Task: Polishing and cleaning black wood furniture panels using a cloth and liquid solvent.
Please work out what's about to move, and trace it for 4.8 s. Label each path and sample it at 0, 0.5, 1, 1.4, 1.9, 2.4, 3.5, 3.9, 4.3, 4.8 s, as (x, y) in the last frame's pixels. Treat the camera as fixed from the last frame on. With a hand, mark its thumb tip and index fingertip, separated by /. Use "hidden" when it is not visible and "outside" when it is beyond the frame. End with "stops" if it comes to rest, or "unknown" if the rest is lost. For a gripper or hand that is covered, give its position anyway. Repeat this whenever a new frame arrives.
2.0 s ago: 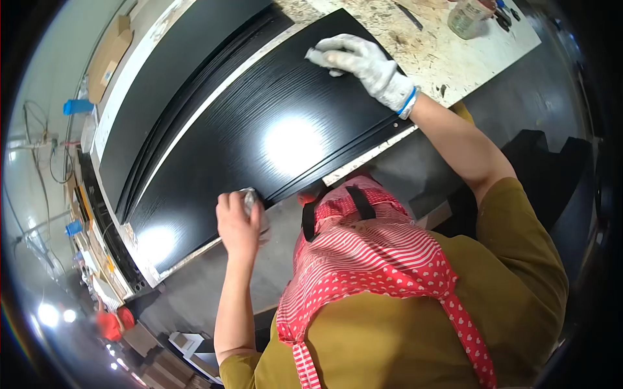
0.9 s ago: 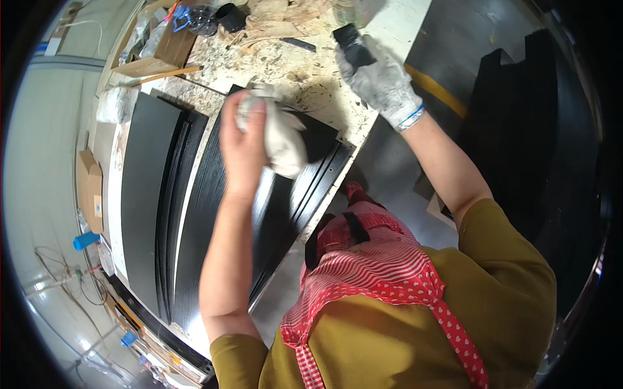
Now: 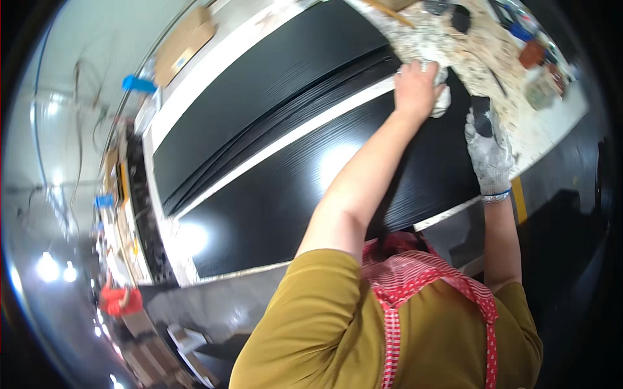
stained white cloth: (437, 92) (233, 180) (241, 195) (258, 158) (434, 105) (418, 105) (333, 148) (323, 157) (311, 144) (380, 150)
small black sanding pad: (482, 116) (495, 112) (511, 127) (499, 127) (494, 119) (474, 113) (483, 114) (492, 116) (508, 113) (510, 123)
left hand: (441, 89)/(433, 69) (228, 177)/(217, 168) (249, 178)/(246, 157) (268, 132)/(259, 127) (439, 85)/(435, 73) (424, 95)/(417, 84) (300, 121)/(317, 116) (291, 144)/(285, 130) (269, 125)/(261, 124) (367, 125)/(357, 103)
right hand: (496, 119)/(485, 105) (507, 117)/(499, 103) (522, 130)/(517, 119) (515, 133)/(507, 119) (514, 133)/(502, 111) (487, 120)/(479, 108) (500, 119)/(491, 105) (507, 119)/(495, 107) (526, 115)/(509, 103) (525, 126)/(512, 115)

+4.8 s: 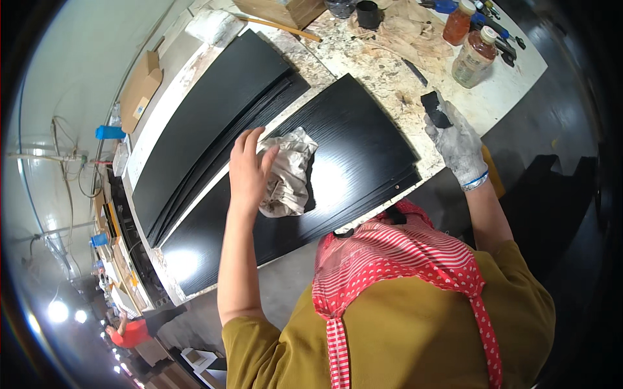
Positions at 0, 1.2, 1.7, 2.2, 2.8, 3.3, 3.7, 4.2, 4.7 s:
stained white cloth: (286, 173) (282, 174) (282, 174) (282, 174) (282, 174) (282, 174) (282, 174) (282, 174) (253, 131)
small black sanding pad: (435, 110) (503, 123) (446, 93) (442, 101) (442, 106) (493, 144) (509, 161) (469, 118) (378, 114)
labeled plastic solvent bottle with white cap: (474, 58) (307, 144) (251, 219) (251, 227) (238, 232) (371, 20) (467, 51) stops
left hand: (273, 153)/(262, 136) (331, 178)/(309, 140) (256, 241)/(231, 225) (250, 248)/(231, 226) (249, 249)/(231, 222) (378, 28)/(360, 17) (473, 73)/(455, 40) (268, 136)/(254, 116) (260, 150)/(239, 137)
right hand: (454, 109)/(437, 100) (508, 124)/(495, 115) (462, 89)/(445, 79) (456, 97)/(439, 87) (462, 107)/(449, 97) (505, 148)/(498, 137) (508, 162)/(506, 150) (480, 119)/(465, 109) (404, 114)/(382, 99)

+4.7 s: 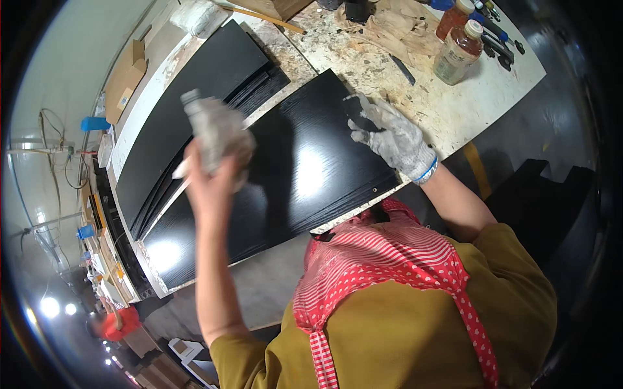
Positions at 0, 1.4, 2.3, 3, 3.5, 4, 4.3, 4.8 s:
stained white cloth: (220, 134) (283, 148) (239, 214) (318, 119) (345, 149) (294, 145) (183, 225) (175, 227)
small black sanding pad: (358, 113) (374, 108) (379, 105) (398, 108) (403, 84) (334, 90) (337, 96) (376, 70)
left hand: (232, 149)/(212, 135) (302, 153)/(295, 140) (257, 207)/(251, 197) (341, 123)/(336, 108) (359, 156)/(362, 143) (329, 171)/(319, 140) (203, 221)/(187, 213) (200, 230)/(182, 219)
right hand: (385, 114)/(363, 97) (395, 105)/(376, 94) (401, 100)/(371, 95) (413, 106)/(382, 99) (424, 79)/(386, 78) (349, 71)/(316, 77) (349, 91)/(335, 81) (383, 69)/(373, 60)

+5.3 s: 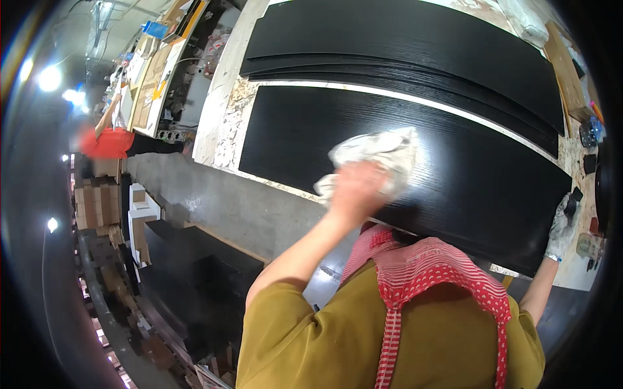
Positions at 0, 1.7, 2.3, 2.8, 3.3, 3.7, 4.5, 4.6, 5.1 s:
stained white cloth: (375, 160) (244, 145) (398, 87) (508, 166) (549, 157) (545, 225) (555, 149) (544, 116) (412, 117)
small black sanding pad: (572, 203) (570, 203) (570, 210) (566, 234) (564, 259) (480, 191) (498, 192) (503, 191) (519, 207)
black wood-grain panel: (394, 160) (403, 162) (460, 169) (492, 194) (516, 205) (492, 190) (504, 191) (507, 190) (455, 162)
left hand: (377, 188)/(374, 165) (263, 141)/(249, 136) (401, 112)/(398, 94) (503, 180)/(509, 165) (558, 157)/(556, 155) (522, 249)/(539, 249) (568, 161)/(570, 148) (562, 129)/(557, 117) (433, 123)/(440, 93)
right hand: (577, 208)/(576, 196) (576, 208)/(574, 198) (577, 228)/(578, 216) (569, 244)/(570, 230) (563, 268)/(565, 247) (483, 206)/(474, 188) (503, 205)/(488, 189) (509, 204)/(491, 190) (526, 220)/(516, 199)

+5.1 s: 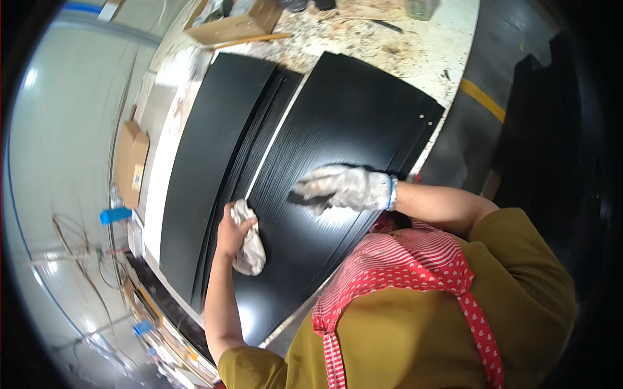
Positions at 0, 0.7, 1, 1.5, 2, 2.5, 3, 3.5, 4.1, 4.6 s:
stained white cloth: (247, 239) (226, 297) (291, 328) (310, 278) (275, 217) (282, 224) (284, 226) (282, 226) (283, 220) (285, 220)
small black sanding pad: (307, 197) (451, 8) (435, 20) (411, 35) (404, 58) (352, 40) (366, 57) (454, 106) (418, 154) (439, 80)
black wood-grain panel: (307, 190) (278, 192) (334, 222) (307, 184) (311, 166) (321, 178) (322, 177) stops
left hand: (255, 223)/(236, 204) (227, 297)/(208, 273) (302, 316)/(293, 311) (306, 272)/(285, 258) (265, 191)/(250, 186) (276, 201)/(259, 192) (275, 202)/(257, 194) (268, 198)/(254, 193) (269, 192)/(252, 184) (277, 192)/(264, 178)
right hand: (321, 191)/(304, 192) (469, 10)/outside (447, 18)/(420, 17) (421, 31)/(407, 28) (414, 50)/(398, 48) (357, 49)/(342, 38) (377, 64)/(357, 54) (461, 111)/(444, 95) (422, 166)/(417, 140) (439, 90)/(437, 74)

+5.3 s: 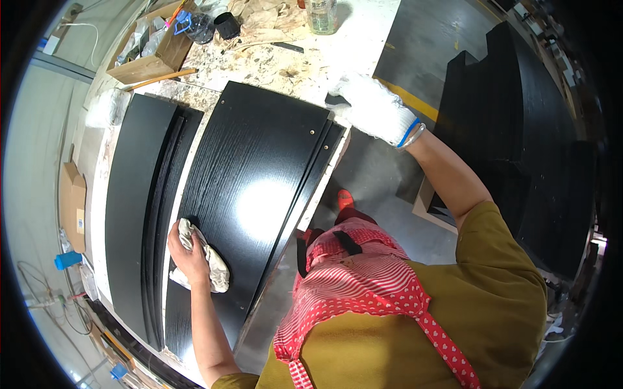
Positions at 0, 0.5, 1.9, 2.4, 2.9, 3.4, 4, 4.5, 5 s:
stained white cloth: (204, 259) (205, 258) (205, 257) (205, 258) (206, 258) (206, 256) (188, 326) (180, 313) (189, 321)
small black sanding pad: (336, 99) (333, 102) (335, 101) (333, 102) (332, 100) (305, 184) (258, 288) (244, 319) (228, 350)
black wood-grain panel: (238, 204) (238, 204) (238, 204) (238, 204) (238, 204) (238, 204) (238, 204) (207, 247) (197, 329)
left hand: (192, 234)/(177, 223) (193, 233)/(178, 222) (194, 233)/(179, 221) (194, 232)/(180, 222) (194, 233)/(179, 221) (193, 230)/(179, 219) (189, 327)/(166, 318) (189, 314)/(165, 307) (188, 324)/(171, 311)
right hand: (337, 112)/(332, 89) (337, 114)/(334, 93) (337, 115)/(335, 92) (336, 113)/(333, 91) (338, 113)/(334, 91) (308, 196)/(302, 176) (268, 285)/(258, 278) (250, 317)/(243, 311) (236, 350)/(226, 347)

